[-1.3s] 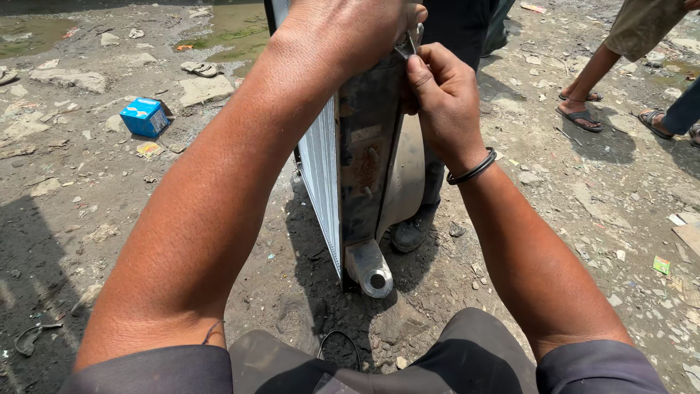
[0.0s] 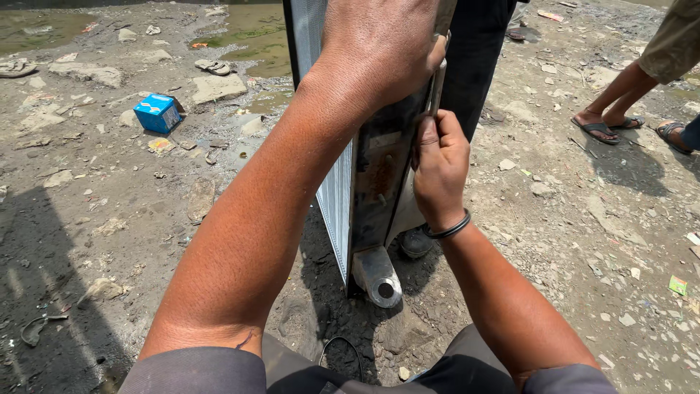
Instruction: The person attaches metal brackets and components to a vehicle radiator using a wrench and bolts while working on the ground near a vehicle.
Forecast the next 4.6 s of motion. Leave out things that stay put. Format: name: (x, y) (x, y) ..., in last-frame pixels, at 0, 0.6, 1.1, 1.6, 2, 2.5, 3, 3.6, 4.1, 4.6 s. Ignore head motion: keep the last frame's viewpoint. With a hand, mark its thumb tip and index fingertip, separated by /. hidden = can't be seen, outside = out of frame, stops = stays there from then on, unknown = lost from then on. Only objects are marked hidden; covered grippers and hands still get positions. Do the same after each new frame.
silver metal wrench: (433, 107) (500, 77) (493, 89) (490, 87) (429, 112) (504, 29) (450, 106) (449, 103) (513, 48) (437, 109)
left hand: (438, 37)/(421, 1) (426, 35)/outside (430, 44)/outside (416, 44)/outside (429, 49)/outside (417, 47)/outside (422, 47)/outside unknown
right hand: (437, 114)/(420, 126) (479, 56)/(495, 89) (477, 78)/(487, 103) (466, 74)/(480, 100) (439, 122)/(423, 138) (482, 45)/(516, 46) (454, 106)/(442, 134) (439, 97)/(437, 121) (480, 54)/(514, 66) (442, 122)/(428, 138)

